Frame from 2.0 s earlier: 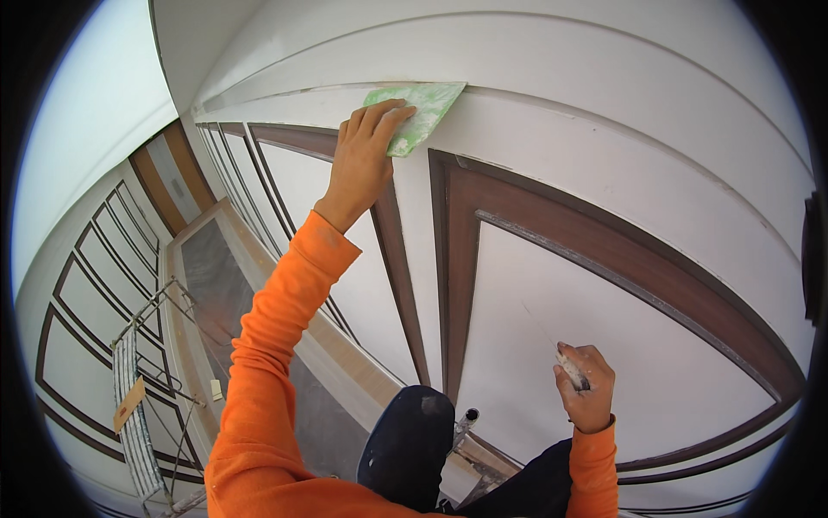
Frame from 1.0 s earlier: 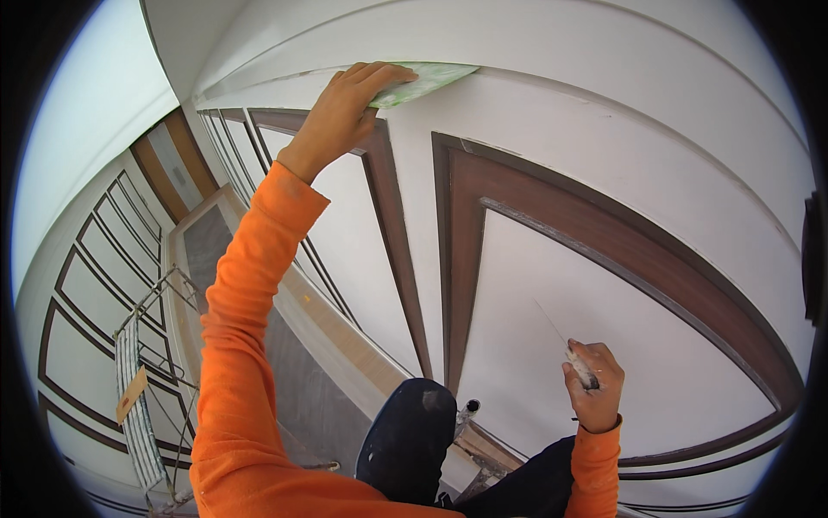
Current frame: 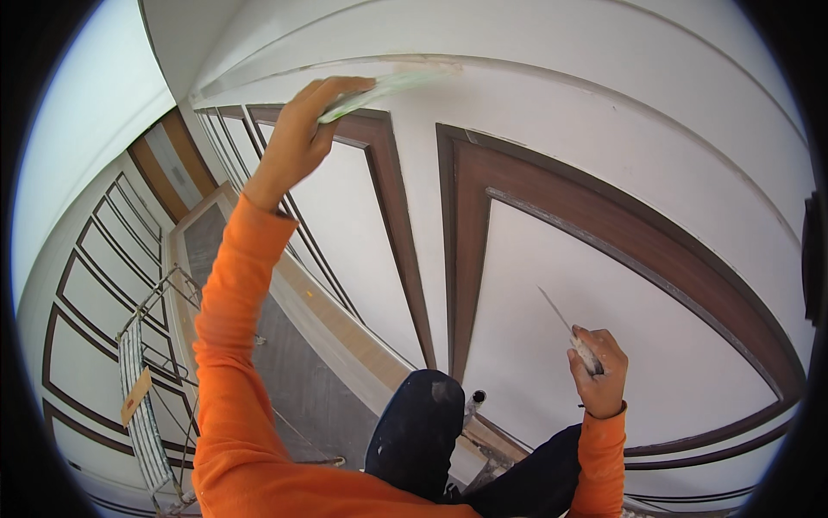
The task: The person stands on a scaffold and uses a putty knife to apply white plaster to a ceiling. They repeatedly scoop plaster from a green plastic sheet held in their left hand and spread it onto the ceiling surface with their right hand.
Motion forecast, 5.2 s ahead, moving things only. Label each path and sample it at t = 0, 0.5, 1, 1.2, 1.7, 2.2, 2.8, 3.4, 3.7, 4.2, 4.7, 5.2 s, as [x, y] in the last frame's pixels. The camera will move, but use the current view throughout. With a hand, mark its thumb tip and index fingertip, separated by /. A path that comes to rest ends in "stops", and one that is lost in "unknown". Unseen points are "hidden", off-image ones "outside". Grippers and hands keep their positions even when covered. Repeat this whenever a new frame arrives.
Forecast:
green plastic sheet: [378, 91] [446, 255] [472, 312] [502, 365] [515, 365] [542, 377] [547, 382] [474, 349] [422, 334] [424, 320] [403, 221] [392, 108]
metal putty knife: [573, 335] [562, 364] [553, 370] [572, 362] [599, 216] [495, 99] [487, 66] [525, 134] [478, 140] [464, 228] [558, 293] [636, 370]
left hand: [342, 111]/[365, 83] [430, 286]/[417, 241] [460, 353]/[458, 320] [488, 383]/[497, 350] [499, 363]/[508, 356] [529, 375]/[539, 368] [527, 379]/[536, 370] [452, 361]/[465, 347] [407, 348]/[417, 333] [402, 328]/[416, 310] [392, 252]/[391, 222] [388, 134]/[390, 107]
right hand: [575, 354]/[578, 331] [564, 386]/[579, 342] [552, 396]/[563, 351] [569, 386]/[584, 342] [607, 257]/[603, 215] [521, 117]/[503, 95] [514, 82]/[495, 58] [522, 165]/[530, 125] [470, 156]/[482, 138] [478, 247]/[467, 214] [562, 314]/[554, 284] [621, 388]/[639, 361]

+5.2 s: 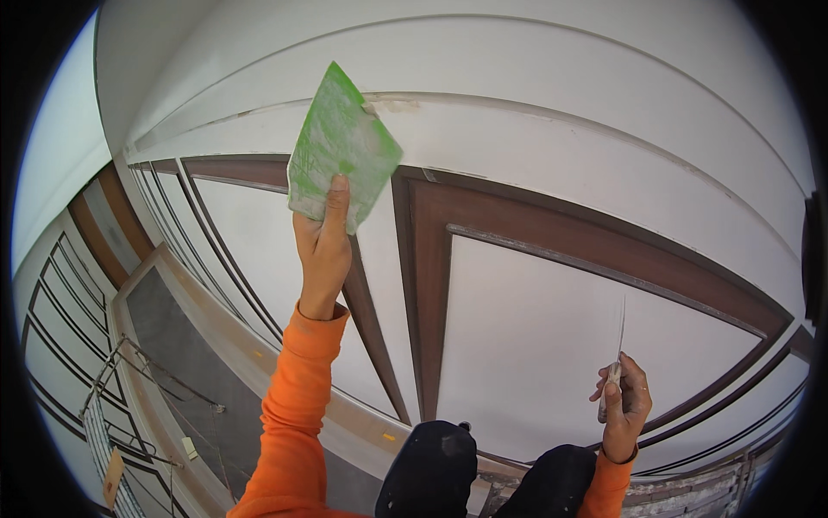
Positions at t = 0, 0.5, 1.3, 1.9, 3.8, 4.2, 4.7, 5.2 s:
green plastic sheet: [340, 153] [397, 136] [397, 111] [298, 143] [529, 386] [527, 385] stops
metal putty knife: [617, 363] [604, 388] [615, 391] [612, 389] [361, 92] [360, 91] [367, 93] [372, 89]
left hand: [338, 182]/[337, 152] [366, 181]/[405, 137] [344, 126]/[391, 107] [282, 149]/[281, 135] [514, 388]/[516, 378] [509, 388]/[513, 378] [504, 389]/[509, 377] [502, 389]/[508, 377]
right hand: [609, 382]/[618, 354] [599, 408]/[605, 381] [613, 406]/[616, 382] [610, 402]/[612, 379] [358, 90]/[358, 82] [364, 90]/[365, 80] [374, 91]/[376, 80] [381, 91]/[383, 83]

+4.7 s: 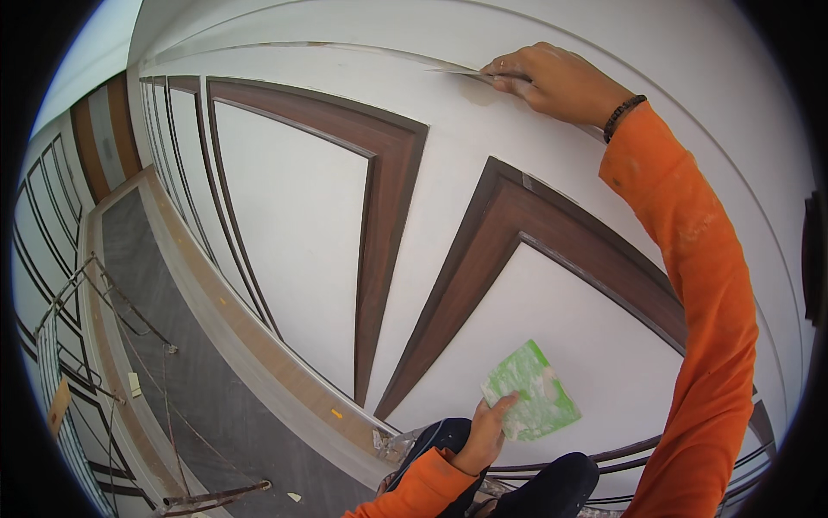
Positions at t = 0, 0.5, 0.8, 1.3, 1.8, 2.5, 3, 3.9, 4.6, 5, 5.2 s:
green plastic sheet: [530, 394] [528, 393] [529, 394] [530, 393] [528, 394] [525, 393] [523, 392] [518, 385] [488, 356] [517, 387] [518, 387]
metal putty knife: [486, 78] [495, 77] [507, 81] [521, 88] [533, 95] [557, 109] [583, 123] [672, 168] [643, 262] [582, 156] [516, 122]
left hand: [514, 394]/[516, 383] [512, 394]/[515, 383] [512, 394]/[513, 384] [512, 394]/[513, 384] [511, 394]/[513, 382] [507, 393]/[510, 382] [505, 391]/[510, 382] [502, 392]/[508, 381] [462, 369]/[466, 349] [500, 390]/[500, 378] [499, 392]/[501, 378]
right hand: [500, 80]/[496, 70] [509, 84]/[504, 76] [528, 83]/[518, 74] [538, 92]/[529, 79] [549, 102]/[539, 92] [576, 121]/[567, 108] [605, 139]/[592, 125] [682, 181]/[660, 167] [642, 281]/[641, 253] [601, 185]/[591, 158] [540, 161]/[532, 142]

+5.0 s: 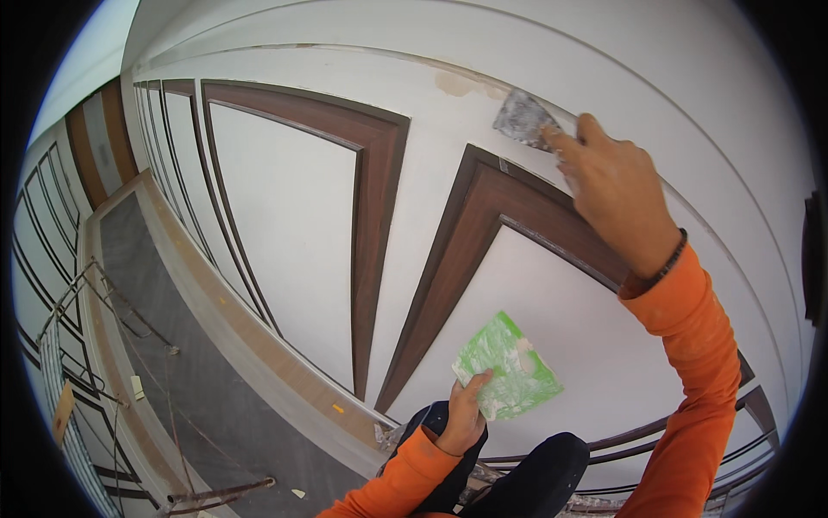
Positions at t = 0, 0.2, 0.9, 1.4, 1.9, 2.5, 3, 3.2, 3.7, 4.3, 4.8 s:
green plastic sheet: [506, 369] [507, 369] [495, 368] [502, 358] [469, 329] [482, 350] [540, 393] [531, 381] [445, 338] [552, 388] [551, 387]
metal putty knife: [554, 139] [489, 110] [575, 157] [570, 355] [562, 370] [629, 293] [578, 45] [558, 30] [570, 273] outside [443, 21]
left hand: [488, 371]/[490, 360] [488, 373]/[491, 360] [475, 371]/[481, 359] [469, 342]/[487, 329] [456, 356]/[458, 323] [475, 363]/[477, 350] [523, 393]/[528, 385] [510, 384]/[518, 375] [411, 342]/[437, 316] [535, 389]/[539, 378] [534, 390]/[537, 378]
right hand: [573, 165]/[562, 140] [514, 146]/[505, 128] [596, 193]/[590, 162] [574, 374]/[564, 342] [584, 362]/[554, 356] [650, 300]/[614, 276] [609, 55]/[577, 27] [597, 44]/[563, 15] [589, 286]/[567, 251] outside [438, 22]/outside

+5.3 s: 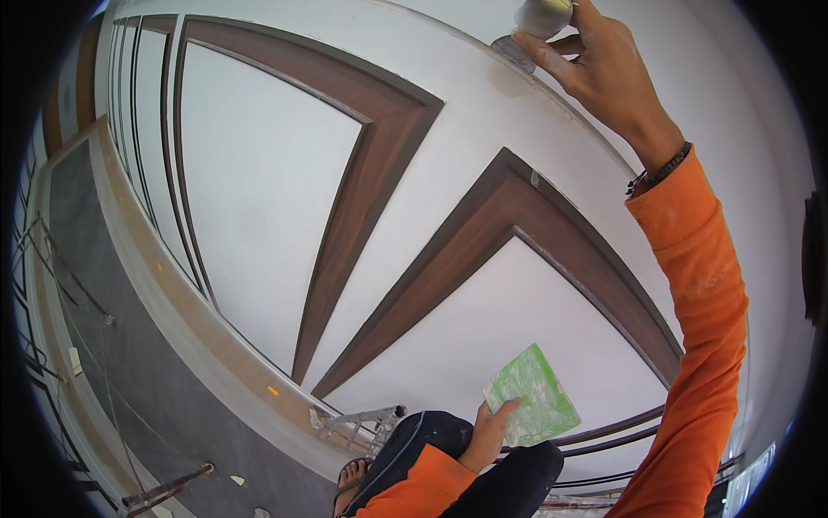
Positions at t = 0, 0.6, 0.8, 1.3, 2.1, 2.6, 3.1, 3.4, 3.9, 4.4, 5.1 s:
green plastic sheet: [532, 398] [533, 398] [532, 397] [520, 393] [516, 391] [515, 390] [515, 390] [514, 391] [512, 391] [512, 406] [527, 422]
metal putty knife: [530, 34] [595, 49] [586, 47] [518, 101] [527, 94] [535, 101] [553, 117] [567, 129] [590, 156] [616, 365] [617, 402]
left hand: [516, 401]/[517, 391] [517, 400]/[521, 391] [518, 401]/[519, 391] [507, 395]/[507, 385] [500, 394]/[497, 384] [499, 394]/[496, 384] [498, 394]/[494, 385] [497, 395]/[494, 385] [497, 395]/[494, 384] [489, 411]/[494, 391] [503, 422]/[505, 406]
right hand: [525, 37]/[530, 4] [604, 63]/[626, 34] [593, 78]/[608, 51] [526, 140]/[529, 118] [530, 131]/[535, 106] [538, 138]/[542, 115] [556, 157]/[562, 136] [569, 168]/[576, 151] [591, 190]/[600, 175] [645, 365]/[635, 347] [639, 392]/[630, 389]

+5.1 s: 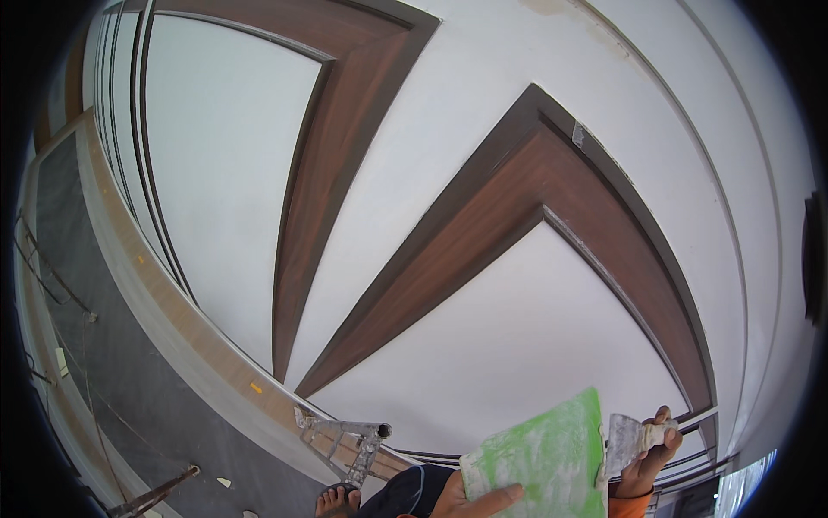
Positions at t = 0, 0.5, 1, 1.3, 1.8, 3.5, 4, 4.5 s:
green plastic sheet: [541, 466] [513, 451] [469, 399] [465, 399] [476, 400] stops
metal putty knife: [646, 436] [658, 401] [778, 235] hidden hidden outside outside outside
left hand: [512, 469]/[514, 444] [488, 452]/[489, 429] [448, 408]/[443, 387] [446, 408]/[443, 386] [459, 408]/[457, 388] [461, 411]/[458, 388] stops
right hand: [672, 425]/[661, 420] [688, 407]/[676, 397] [774, 299]/[802, 278] unknown

